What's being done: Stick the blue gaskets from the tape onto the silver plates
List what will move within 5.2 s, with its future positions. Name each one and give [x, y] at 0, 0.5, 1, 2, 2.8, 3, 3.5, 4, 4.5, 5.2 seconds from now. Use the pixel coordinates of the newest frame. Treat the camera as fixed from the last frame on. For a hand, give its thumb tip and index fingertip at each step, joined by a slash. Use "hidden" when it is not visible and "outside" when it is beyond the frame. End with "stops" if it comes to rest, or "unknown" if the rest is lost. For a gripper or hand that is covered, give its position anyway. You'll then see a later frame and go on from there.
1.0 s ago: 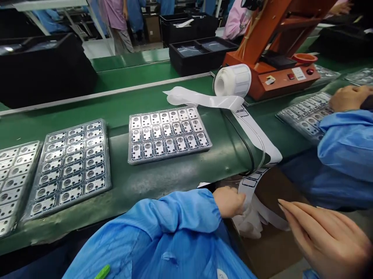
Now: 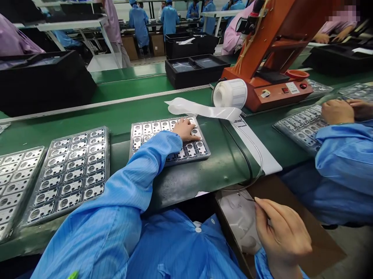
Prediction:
blue U-shaped gasket: [248, 198] [236, 191] [217, 181] [204, 186] [203, 186] [203, 186] [202, 186] [199, 186] [201, 187] [203, 187]
silver plate with holes: [195, 133] [197, 130] [201, 183] [202, 184] [203, 184] [202, 184] [202, 184] [199, 180] [200, 181] [202, 183]
left hand: [199, 137]/[194, 128] [200, 134]/[200, 128] [202, 180]/[201, 181] [202, 183]/[204, 181] [202, 183]/[204, 181] [202, 183]/[204, 181] [201, 182]/[204, 181] [198, 180]/[200, 178] [198, 181]/[201, 179] [199, 182]/[204, 179]
right hand: [254, 201]/[255, 202] [243, 196]/[243, 194] [218, 189]/[219, 187] [208, 191]/[208, 191] [209, 191]/[207, 191] [209, 192]/[206, 192] [207, 195]/[205, 193] [212, 202]/[202, 189] [208, 200]/[204, 186] [211, 198]/[206, 187]

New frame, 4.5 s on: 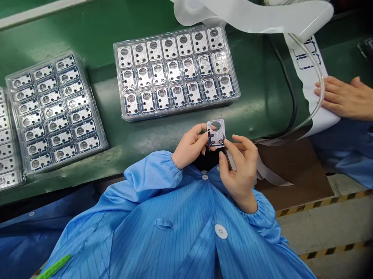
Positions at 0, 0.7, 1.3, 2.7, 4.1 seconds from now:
blue U-shaped gasket: [216, 139] [218, 139] [218, 139] [220, 137] [225, 143]
left hand: [213, 132]/[216, 130] [214, 134]/[219, 130] [215, 134]/[219, 130] [226, 151]/[221, 132] [214, 127]/[216, 130]
right hand: [222, 154]/[222, 139] [226, 152]/[223, 140] [227, 152]/[223, 141] [228, 150]/[224, 141] [228, 150]/[228, 147]

